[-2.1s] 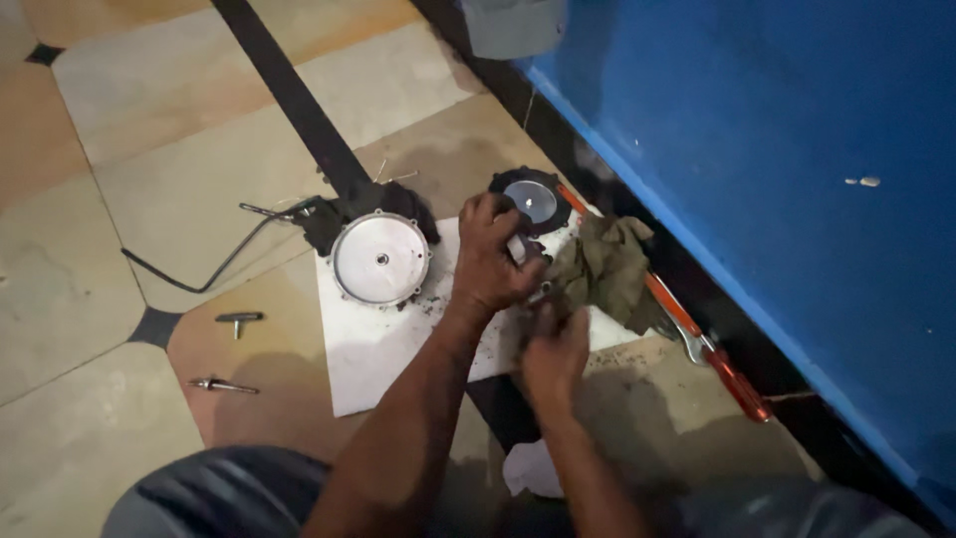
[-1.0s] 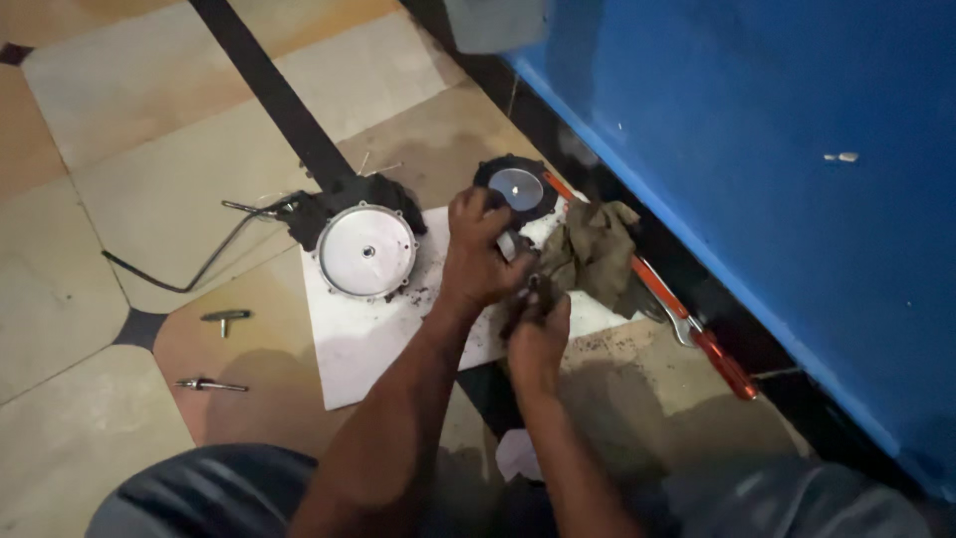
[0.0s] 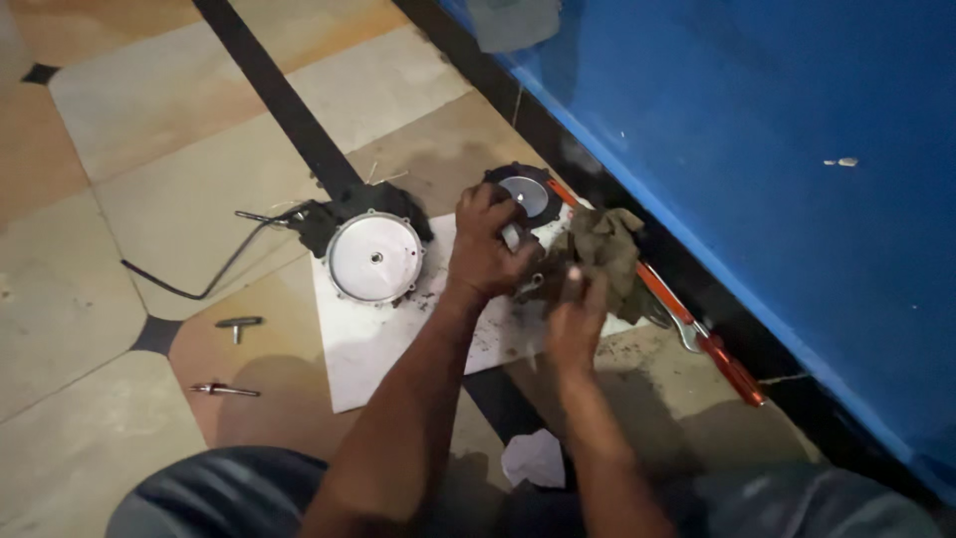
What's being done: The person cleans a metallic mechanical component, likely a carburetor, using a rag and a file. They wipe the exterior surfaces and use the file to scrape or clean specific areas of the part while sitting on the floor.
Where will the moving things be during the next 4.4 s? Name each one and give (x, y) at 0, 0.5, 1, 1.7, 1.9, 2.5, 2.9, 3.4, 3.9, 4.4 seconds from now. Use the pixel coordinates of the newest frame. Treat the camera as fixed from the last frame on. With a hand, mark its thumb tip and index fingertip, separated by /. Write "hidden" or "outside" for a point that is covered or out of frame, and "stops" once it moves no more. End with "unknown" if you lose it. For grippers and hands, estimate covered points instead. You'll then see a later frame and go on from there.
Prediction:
grey metal carburetor body: (517, 245) (518, 244) (511, 236) (509, 241) (508, 241) (510, 239) (512, 239) (508, 240) (505, 234) (499, 235)
olive-brown rag: (597, 262) (602, 259) (603, 256) (605, 259) (601, 261) (602, 260) (605, 262) (612, 261) (594, 256) (621, 263)
left hand: (531, 242)/(520, 219) (526, 235)/(517, 210) (523, 225)/(510, 208) (519, 219)/(504, 195) (513, 216)/(500, 198) (510, 209)/(502, 196) (514, 210)/(505, 198) (513, 213)/(504, 202) (506, 209)/(498, 195) (478, 190)/(476, 184)
right hand: (570, 271)/(557, 272) (560, 271)/(558, 266) (532, 287)/(542, 277) (550, 264)/(549, 270) (505, 312)/(510, 313) (545, 280)/(547, 283) (535, 261)/(536, 266) (539, 246)/(543, 249) (530, 244)/(535, 242) (550, 273)/(545, 278)

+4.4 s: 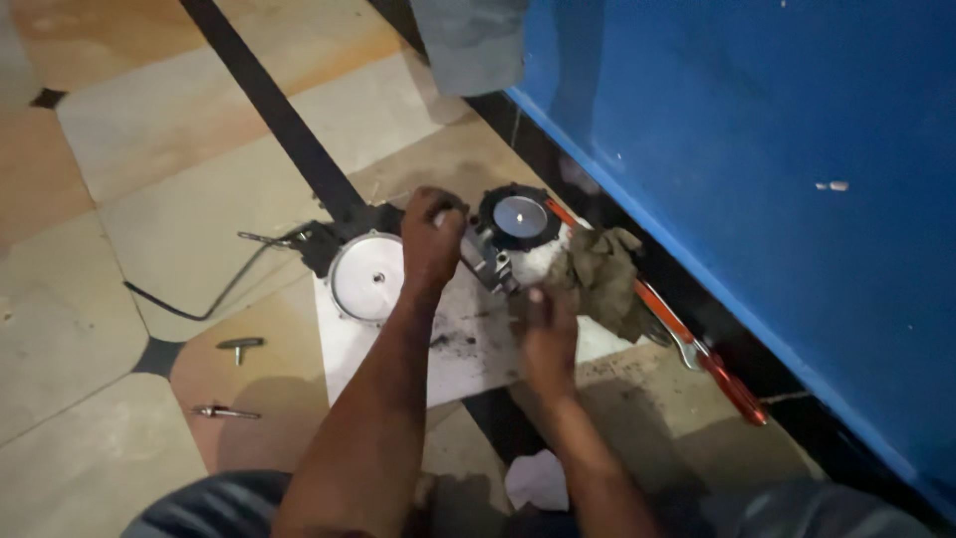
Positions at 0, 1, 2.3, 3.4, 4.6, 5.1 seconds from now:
grey metal carburetor body: (482, 254) (470, 279) (464, 276) (461, 284) stops
olive-brown rag: (600, 278) (584, 266) (587, 277) (585, 275) (581, 276) (578, 277)
orange hacksaw blade: (642, 288) (642, 288) (642, 288) (642, 288) (642, 288) (616, 275)
left hand: (461, 212)/(459, 206) (473, 242)/(470, 233) (459, 237)/(457, 232) (470, 248)/(473, 241) (451, 247)/(462, 204) (469, 254)/(464, 203)
right hand: (533, 289)/(528, 294) (513, 285)/(503, 277) (506, 310)/(501, 304) (483, 302)/(490, 299) (543, 322)/(544, 310) (648, 311)/(644, 296)

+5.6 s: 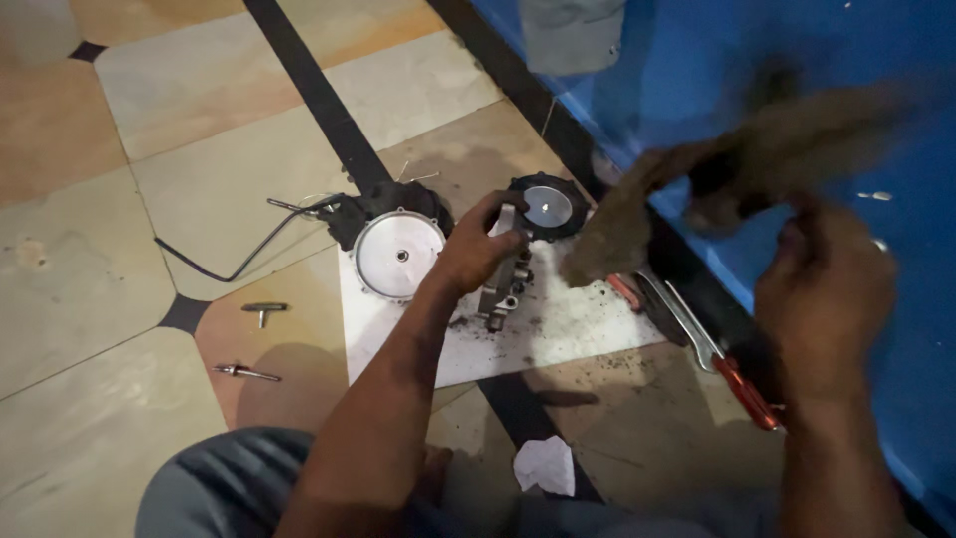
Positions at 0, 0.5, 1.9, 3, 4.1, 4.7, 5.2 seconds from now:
grey metal carburetor body: (505, 269) (503, 265) (506, 271) (488, 254) (500, 264) stops
olive-brown rag: (695, 176) (623, 245) stops
orange hacksaw blade: (747, 172) (791, 189) (626, 280) (638, 345) (692, 330) (692, 331) (676, 347)
left hand: (521, 237)/(524, 206) (517, 232)/(522, 199) (528, 255)/(557, 212) (487, 214)/(507, 187) (522, 240)/(548, 212) (520, 235)/(547, 205) (517, 231)/(539, 203)
right hand: (796, 231)/(794, 212) (882, 243)/(886, 229) (541, 291)/(523, 293) (530, 291)/(528, 283) (526, 317)/(517, 306) (524, 319)/(513, 309) (515, 327)/(505, 315)

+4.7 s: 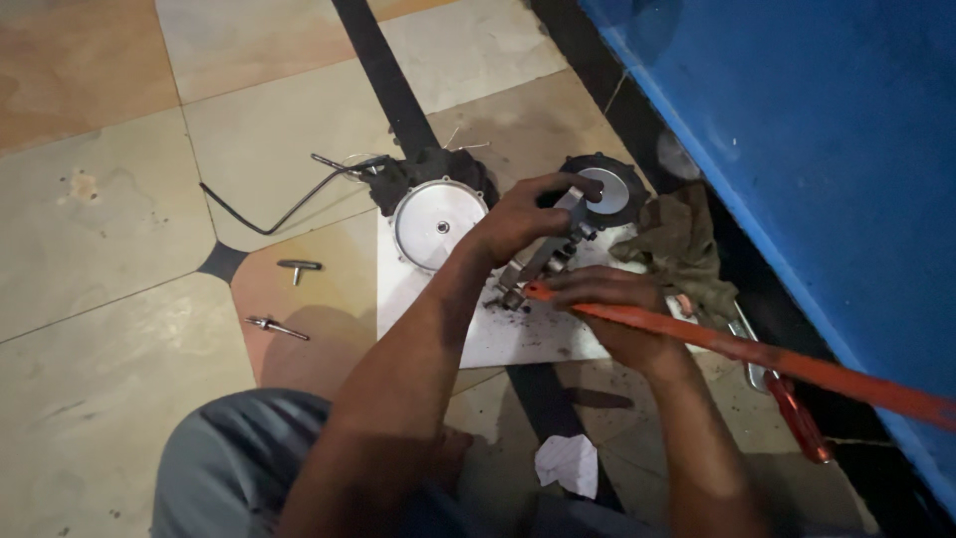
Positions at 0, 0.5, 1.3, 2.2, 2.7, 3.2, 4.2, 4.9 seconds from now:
grey metal carburetor body: (538, 251) (538, 247) (524, 245) (526, 252) (524, 249) (522, 249) (545, 291) (544, 300)
orange hacksaw blade: (754, 353) (732, 367) (741, 321) (737, 327) hidden hidden (830, 283) (764, 288)
left hand: (563, 222)/(596, 192) (560, 218)/(588, 189) (530, 206)/(560, 173) (535, 235)/(582, 183) (524, 218)/(573, 179) (526, 225)/(570, 177) (541, 236)/(553, 236) (542, 247)/(547, 250)
right hand: (558, 314)/(548, 302) (547, 321)/(538, 307) (568, 266)/(565, 255) (587, 262)/(578, 254) (575, 270)/(568, 257) (572, 270)/(572, 258) (658, 261)/(658, 254) (616, 296)/(622, 284)

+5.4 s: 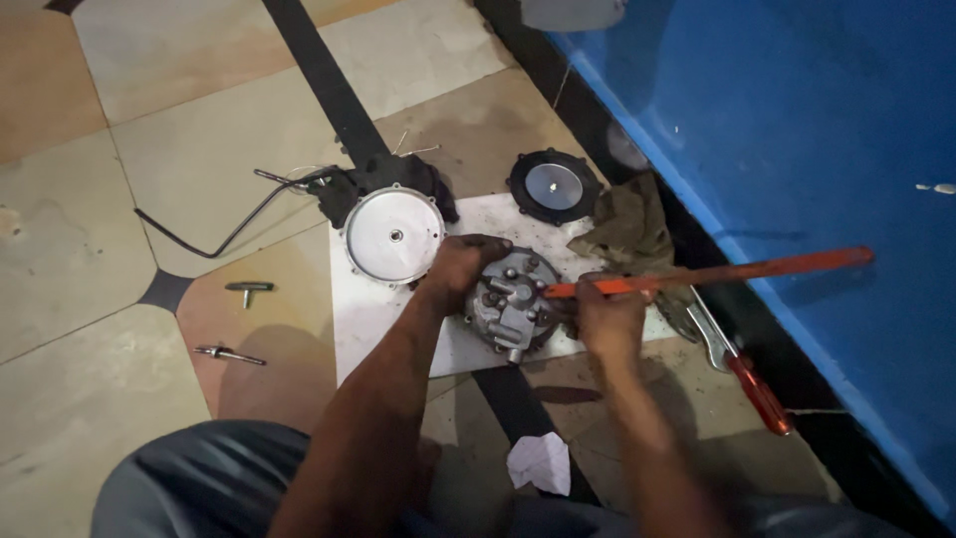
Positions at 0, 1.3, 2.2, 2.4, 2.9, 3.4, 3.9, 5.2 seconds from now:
orange hacksaw blade: (710, 275) (716, 289) (651, 364) (737, 284) (667, 326) (673, 343) (644, 342) (674, 332)
right hand: (580, 284)/(578, 286) (569, 289)/(566, 288) (575, 303)/(555, 280) (556, 292)/(558, 283) (526, 297)/(529, 284) stops

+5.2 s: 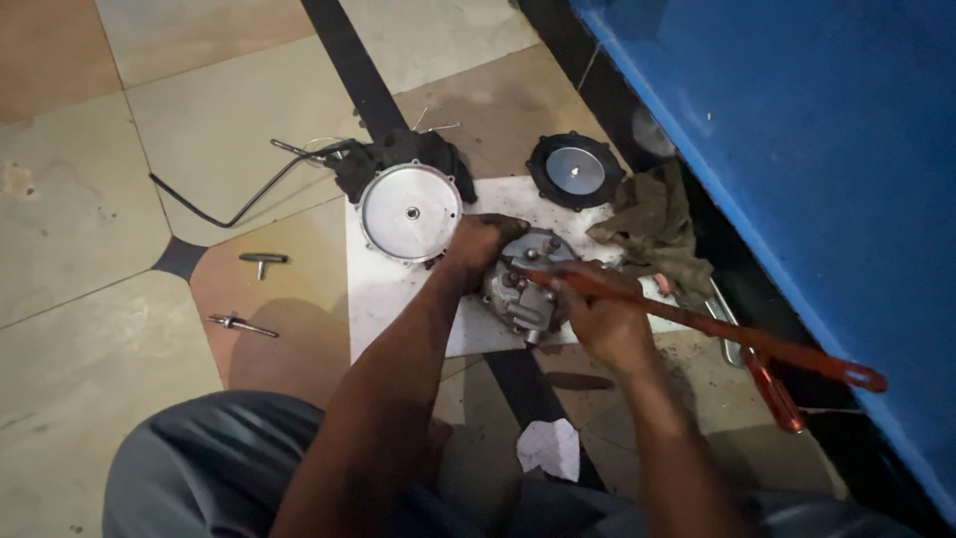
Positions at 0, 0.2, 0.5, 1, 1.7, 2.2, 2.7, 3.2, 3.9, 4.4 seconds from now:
grey metal carburetor body: (530, 282) (532, 283) (530, 282) (528, 283) (529, 282) (531, 282) (528, 283) (531, 236) (539, 257) (538, 260)
orange hacksaw blade: (699, 323) (675, 320) (679, 326) (731, 305) (735, 278) (752, 286) (727, 237) (803, 287) (712, 280) (695, 283)
left hand: (521, 226)/(524, 232) (524, 228)/(525, 231) (522, 225)/(524, 232) (522, 226)/(523, 230) (518, 226)/(522, 232) (522, 226)/(524, 231) (518, 225)/(523, 229) (495, 213)/(473, 204) (557, 293)/(540, 217) (550, 296)/(546, 227)
right hand: (552, 282)/(549, 267) (546, 284)/(543, 273) (544, 280)/(545, 267) (569, 293)/(563, 284) (586, 286)/(584, 279) (597, 291)/(600, 288) (596, 287)/(594, 280) (636, 248)/(643, 243) (594, 240)/(597, 232) (589, 238)/(592, 229)

